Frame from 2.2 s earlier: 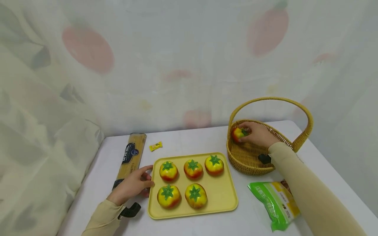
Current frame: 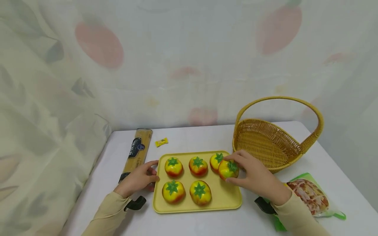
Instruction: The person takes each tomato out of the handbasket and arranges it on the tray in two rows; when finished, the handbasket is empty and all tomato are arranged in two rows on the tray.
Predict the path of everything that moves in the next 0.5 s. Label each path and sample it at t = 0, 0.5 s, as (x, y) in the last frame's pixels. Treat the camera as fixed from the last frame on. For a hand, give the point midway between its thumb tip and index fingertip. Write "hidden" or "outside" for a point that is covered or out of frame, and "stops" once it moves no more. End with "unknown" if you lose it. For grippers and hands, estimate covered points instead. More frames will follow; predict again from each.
yellow-red tomato with green top: (229, 170) (225, 184)
right hand: (221, 171) (216, 187)

